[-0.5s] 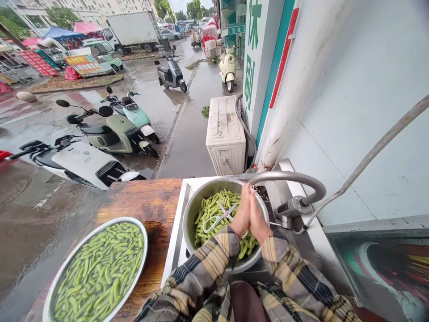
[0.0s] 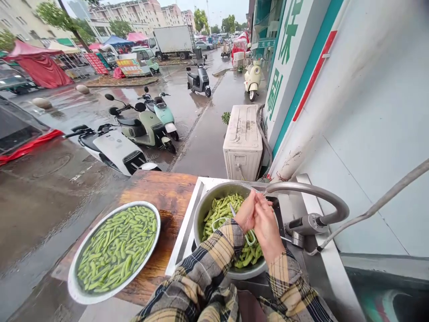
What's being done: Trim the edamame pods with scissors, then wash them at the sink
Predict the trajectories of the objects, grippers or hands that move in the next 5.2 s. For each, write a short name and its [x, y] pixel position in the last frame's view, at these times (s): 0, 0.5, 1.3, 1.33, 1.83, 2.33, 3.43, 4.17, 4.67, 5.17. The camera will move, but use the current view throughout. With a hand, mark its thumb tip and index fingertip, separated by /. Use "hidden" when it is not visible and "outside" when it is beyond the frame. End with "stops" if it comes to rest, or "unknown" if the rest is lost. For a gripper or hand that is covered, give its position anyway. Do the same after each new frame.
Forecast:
pale-handled scissors: [228, 221] [228, 221] [249, 222] [252, 222] [257, 235] [256, 230] [256, 210] [232, 213] [183, 186] [178, 209]
deep steel bowl of edamame: [232, 229] [232, 229] [232, 229] [232, 229] [232, 229] [232, 229] [232, 229] [241, 233] [238, 229] [240, 232]
right hand: [259, 202]/[257, 195] [257, 207]/[248, 205] [252, 227]/[251, 228] [253, 226]/[252, 228] [268, 209]/[263, 217] [268, 203]/[257, 206] [264, 214]/[262, 211] [256, 238]/[259, 223] [269, 251]/[267, 249] [266, 249]/[268, 248]

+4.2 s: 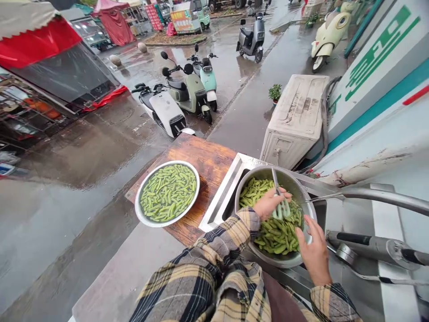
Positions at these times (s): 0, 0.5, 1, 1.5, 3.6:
pale-handled scissors: [279, 197] [229, 154] [213, 175] [212, 181] [212, 181]
deep steel bowl of edamame: [275, 216] [268, 211] [269, 214] [265, 208] [267, 202]
left hand: [287, 196]/[284, 193] [234, 158]/[233, 151] [217, 178]/[215, 179] [240, 197]/[237, 192] [237, 201]/[238, 197]
right hand: [295, 229]/[300, 215] [303, 245]/[298, 241] [298, 241]/[298, 240] [302, 234]/[301, 232] [295, 203]/[298, 193]

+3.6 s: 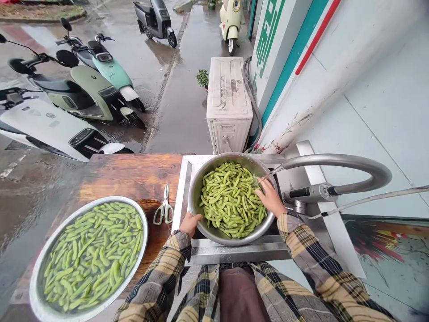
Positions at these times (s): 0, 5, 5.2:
left hand: [203, 216]/[203, 210] [205, 212]/[196, 202] [202, 217]/[200, 208]
right hand: [256, 190]/[255, 179] [242, 190]/[238, 181] [234, 179]/[237, 171]

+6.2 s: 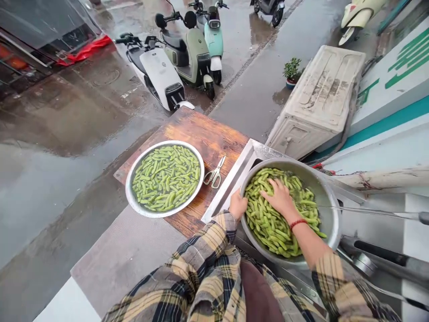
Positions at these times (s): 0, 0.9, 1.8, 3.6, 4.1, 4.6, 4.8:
deep steel bowl of edamame: [289, 212] [282, 212] [287, 213] hidden [286, 201] stops
right hand: [265, 193]/[270, 183] [275, 197]/[275, 188] [269, 190]/[269, 184] [271, 215]/[265, 202] [271, 201]/[265, 192] [283, 204]/[279, 190] [331, 235]/[340, 223]

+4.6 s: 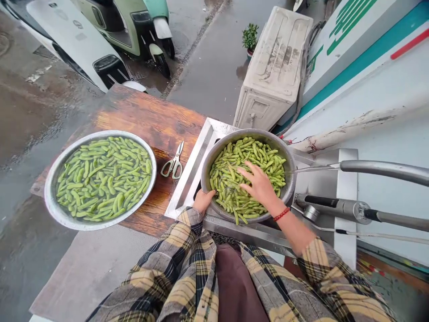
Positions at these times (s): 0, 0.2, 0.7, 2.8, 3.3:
deep steel bowl of edamame: [248, 176] [248, 176] [247, 174] [241, 185] [238, 183]
left hand: [217, 191]/[215, 189] [217, 190]/[215, 188] [218, 189]/[214, 187] [206, 161]/[202, 160] [204, 161]/[200, 160]
right hand: [244, 182]/[239, 169] [285, 201]/[292, 188] [258, 228]/[269, 219] [269, 209]/[281, 196] [243, 201]/[239, 185]

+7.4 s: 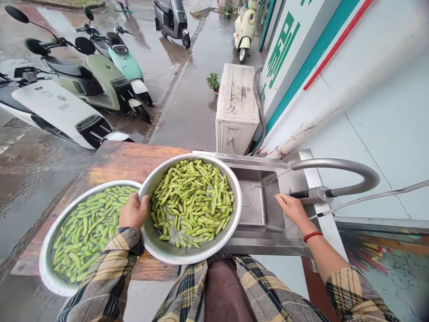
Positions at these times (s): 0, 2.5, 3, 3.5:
deep steel bowl of edamame: [190, 208] [208, 213] stops
shallow metal basin of soaking edamame: [94, 236] [101, 226] [97, 196] [96, 184]
left hand: [148, 196]/[143, 198] [116, 253]/[109, 253] [115, 216]/[109, 214] [116, 197]/[114, 197]
right hand: [276, 197]/[274, 198] [228, 220]/[234, 212] stops

